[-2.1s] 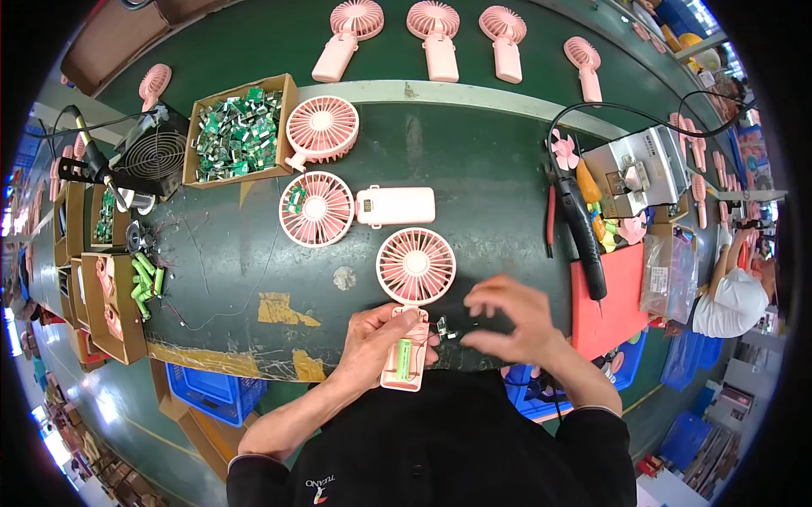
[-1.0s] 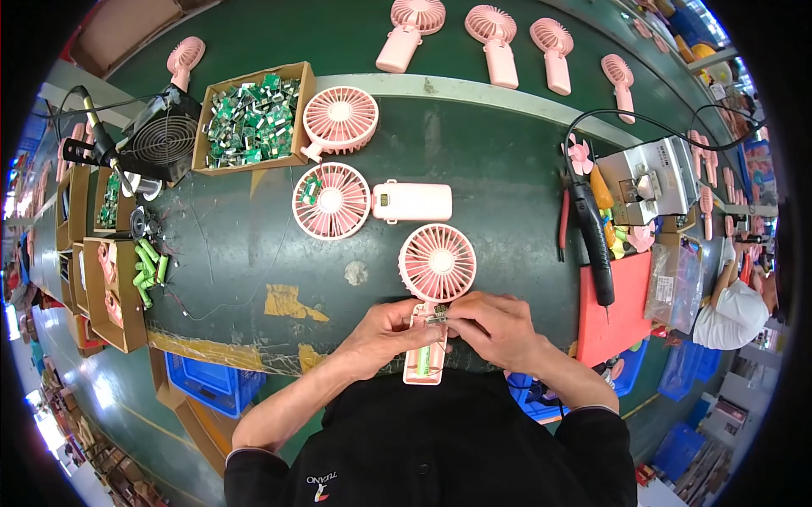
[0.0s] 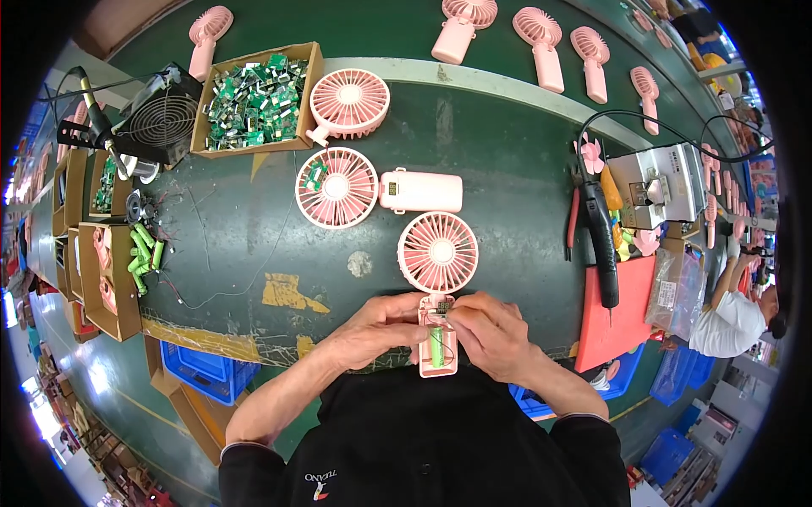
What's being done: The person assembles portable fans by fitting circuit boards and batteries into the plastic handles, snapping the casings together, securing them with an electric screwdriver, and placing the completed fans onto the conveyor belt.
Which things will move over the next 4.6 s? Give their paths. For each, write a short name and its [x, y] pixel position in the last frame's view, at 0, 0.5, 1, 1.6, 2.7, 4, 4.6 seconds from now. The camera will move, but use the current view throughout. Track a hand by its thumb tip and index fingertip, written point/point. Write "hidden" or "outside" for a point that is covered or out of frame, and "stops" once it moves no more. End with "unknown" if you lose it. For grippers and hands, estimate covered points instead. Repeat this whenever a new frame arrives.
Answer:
pink handheld fan: [438, 285] [435, 286] [434, 287] [432, 288] [434, 288] [429, 288] [405, 288]
left hand: [432, 325]/[450, 303] [436, 327]/[449, 310] [431, 326]/[445, 308] [423, 329]/[443, 306] [428, 317]/[442, 314] [435, 310]/[441, 318] [419, 313]/[428, 308]

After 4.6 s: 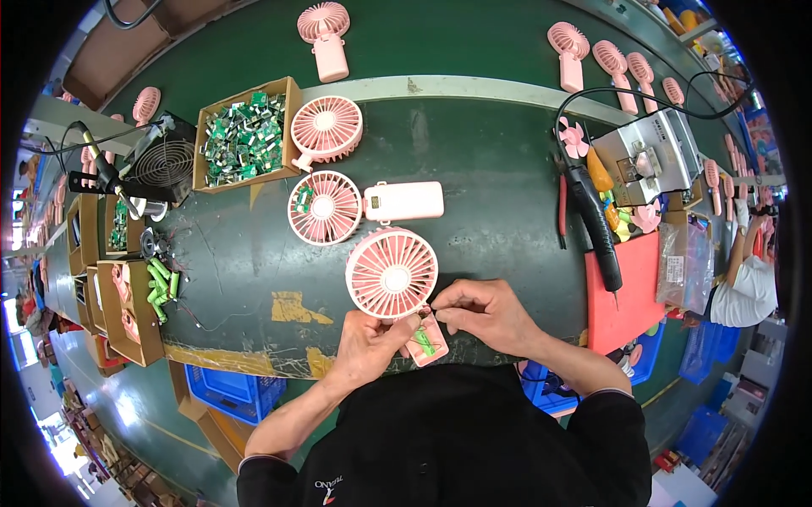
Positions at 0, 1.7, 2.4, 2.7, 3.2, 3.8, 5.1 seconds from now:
pink handheld fan: [401, 294] [358, 308] [428, 334] [334, 292] [331, 302] [326, 305] [325, 287]
small green circuit board: [420, 317] hidden hidden [377, 301] [366, 312] hidden [354, 295]
left hand: [416, 316]/[425, 311] [388, 309]/[386, 283] [417, 326]/[408, 290] [368, 307]/[370, 284] [358, 310]/[374, 308] [345, 311]/[368, 313] [140, 308]/[139, 308]
right hand: [444, 315]/[438, 311] [410, 319]/[406, 287] [440, 307]/[430, 300] [407, 295]/[399, 285] [378, 305]/[377, 301] [361, 310]/[366, 305] [362, 291]/[362, 286]

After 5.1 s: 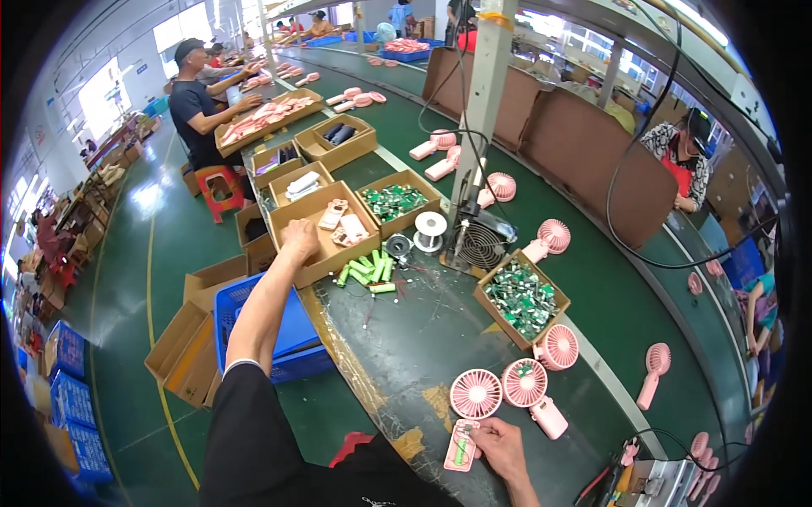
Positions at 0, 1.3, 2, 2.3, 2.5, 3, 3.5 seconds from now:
pink handheld fan: [471, 413] [469, 409] [471, 407] [476, 404] [476, 405] [476, 403] [471, 393]
pink handle cover: hidden [485, 467] [493, 445] [494, 443] [490, 442] [481, 436] [443, 402]
left hand: [312, 237]/[309, 235] [436, 463]/[437, 426] [472, 417]/[476, 424] [480, 412]/[488, 421] [476, 404]/[489, 417] [475, 402]/[488, 415] [468, 401]/[476, 405]
right hand: [473, 433]/[472, 431] [471, 474]/[490, 456] [485, 450]/[496, 436] [489, 450]/[512, 430] [487, 448]/[509, 428] [479, 444]/[499, 425] [467, 438]/[488, 427]

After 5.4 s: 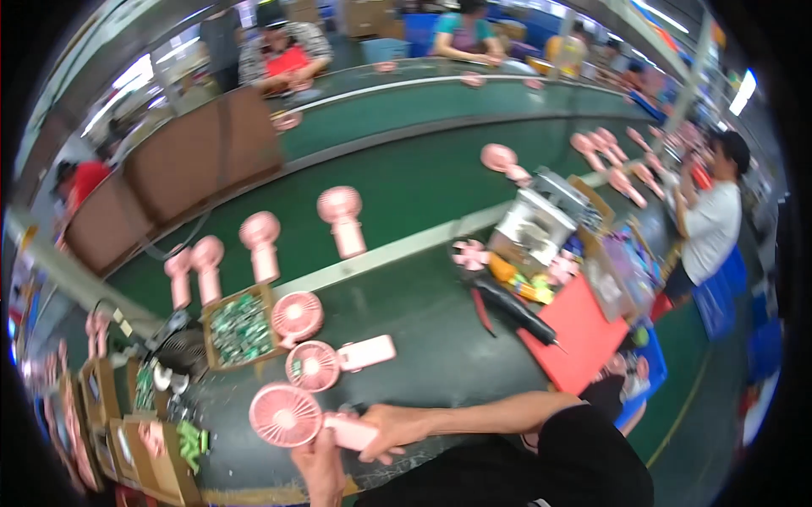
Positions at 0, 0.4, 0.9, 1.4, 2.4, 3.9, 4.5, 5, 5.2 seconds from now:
pink handheld fan: [308, 422] [322, 427] [302, 404] [313, 405] [378, 378] [425, 302] stops
pink handle cover: [351, 432] [360, 445] [339, 427] [344, 431] [387, 412] [431, 334] stops
left hand: [326, 430]/[326, 414] [337, 437]/[341, 422] [349, 440]/[347, 411] [354, 438]/[344, 413] [390, 409]/[388, 394] [451, 352]/[452, 344] stops
right hand: [366, 459]/[363, 455] [371, 473]/[359, 471] [347, 456]/[345, 449] [350, 463]/[345, 443] [383, 450]/[370, 436] [429, 328]/[416, 318] [431, 330]/[419, 323] stops

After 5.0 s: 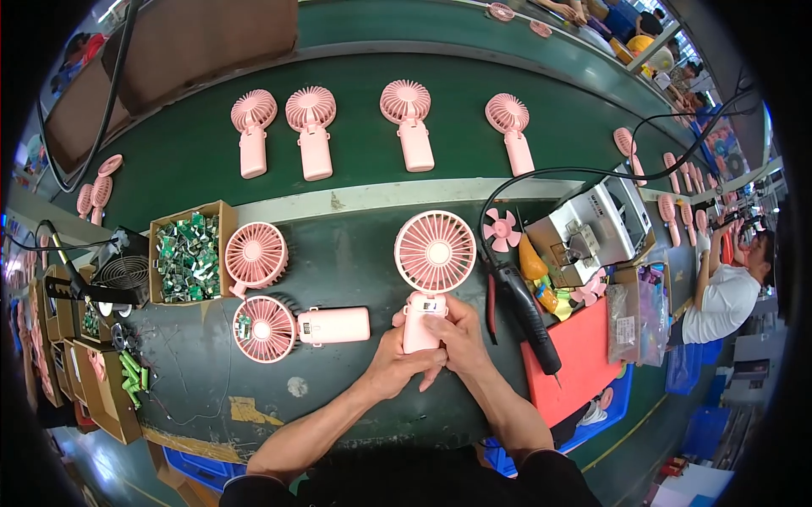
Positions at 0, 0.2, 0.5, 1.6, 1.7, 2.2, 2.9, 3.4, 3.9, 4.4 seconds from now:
pink handheld fan: [431, 279] [431, 279] [431, 280] [433, 280] [437, 280] [456, 277] [439, 277] [448, 291] [435, 288] [450, 273]
pink handle cover: [424, 322] [424, 322] [425, 323] [424, 323] [427, 323] [441, 320] [429, 320] [431, 344] [427, 338] [443, 320]
black electric screwdriver: [528, 317] [528, 317] [528, 317] [528, 317] [528, 317] [528, 317] [528, 317] [528, 317] [515, 296] [597, 279]
left hand: [442, 352]/[446, 344] [440, 352]/[445, 343] [440, 355]/[445, 345] [440, 352]/[443, 344] [442, 351]/[444, 346] [456, 351]/[454, 349] [441, 347]/[442, 342] [416, 341]/[444, 330] [452, 354]/[445, 317] [469, 329]/[460, 299]
right hand: [427, 316]/[411, 302] [427, 315]/[412, 302] [425, 317]/[412, 301] [427, 318]/[414, 300] [430, 316]/[415, 298] [446, 315]/[432, 294] [422, 322]/[414, 293] [431, 342]/[416, 315] [509, 319]/[531, 287] [619, 264]/[587, 245]

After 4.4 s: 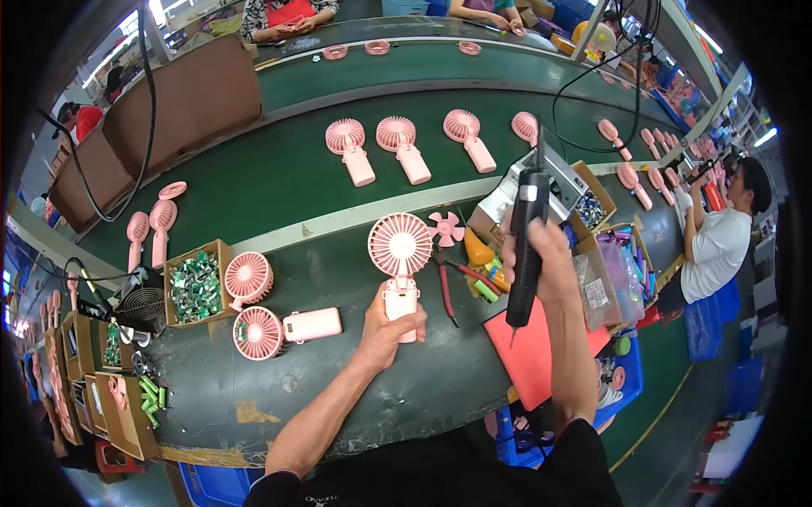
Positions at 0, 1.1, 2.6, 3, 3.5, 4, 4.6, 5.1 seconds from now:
pink handheld fan: [401, 270] [412, 266] [411, 266] [417, 266] [407, 264] [415, 266] stops
pink handle cover: [402, 311] [412, 304] [417, 301] [424, 302] [406, 302] [414, 303] stops
black electric screwdriver: [528, 245] [547, 182] [466, 227] [492, 228] [578, 190] [539, 190] [482, 221] [462, 228]
left hand: [426, 315]/[416, 292] [432, 305]/[422, 283] [430, 296]/[421, 278] [437, 300]/[428, 278] [422, 307]/[415, 280] [429, 307]/[423, 281] stops
right hand: [541, 224]/[512, 218] [561, 149]/[542, 143] [460, 222]/[459, 193] [455, 238]/[458, 210] [559, 170]/[564, 158] [545, 162]/[533, 151] [476, 226]/[476, 177] [436, 234]/[450, 192]

